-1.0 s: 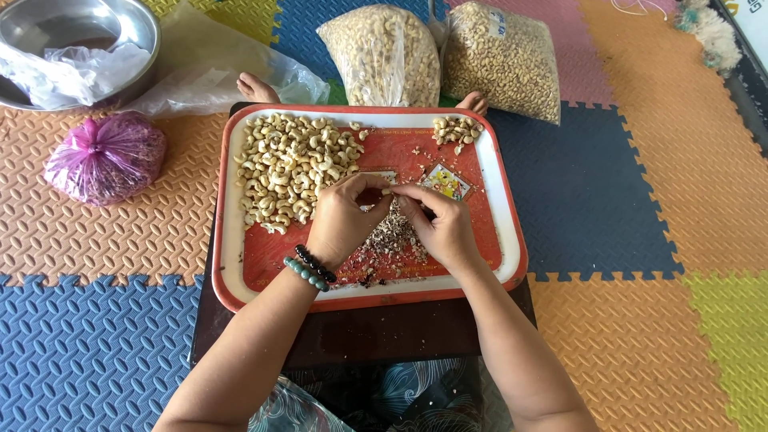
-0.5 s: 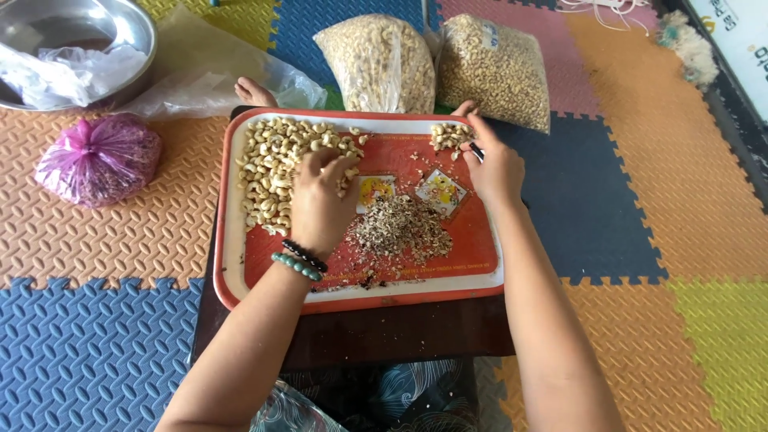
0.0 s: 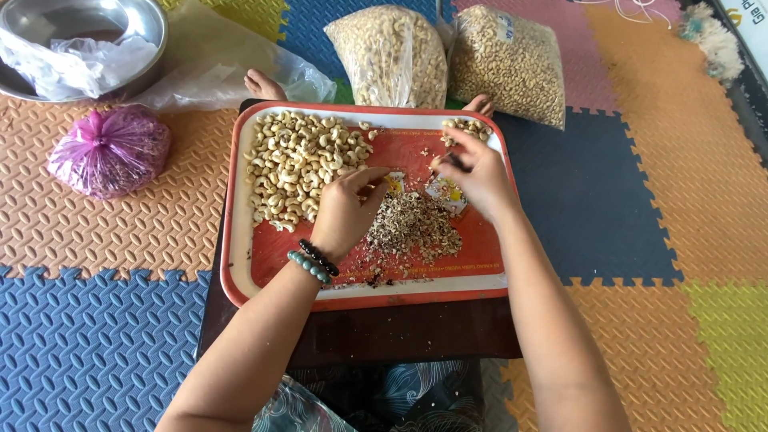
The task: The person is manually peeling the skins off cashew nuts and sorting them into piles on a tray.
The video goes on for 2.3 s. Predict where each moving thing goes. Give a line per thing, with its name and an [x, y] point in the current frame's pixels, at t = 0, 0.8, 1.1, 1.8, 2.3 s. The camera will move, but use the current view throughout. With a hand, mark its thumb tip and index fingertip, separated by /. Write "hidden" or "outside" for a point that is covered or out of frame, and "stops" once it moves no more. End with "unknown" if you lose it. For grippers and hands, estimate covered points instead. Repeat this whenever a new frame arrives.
small peeling knife: [455, 161] [425, 203] stops
left hand: [382, 185]/[386, 173] [393, 190]/[389, 183] stops
right hand: [436, 166]/[444, 122] [405, 192]/[399, 173] [405, 192]/[397, 176] stops

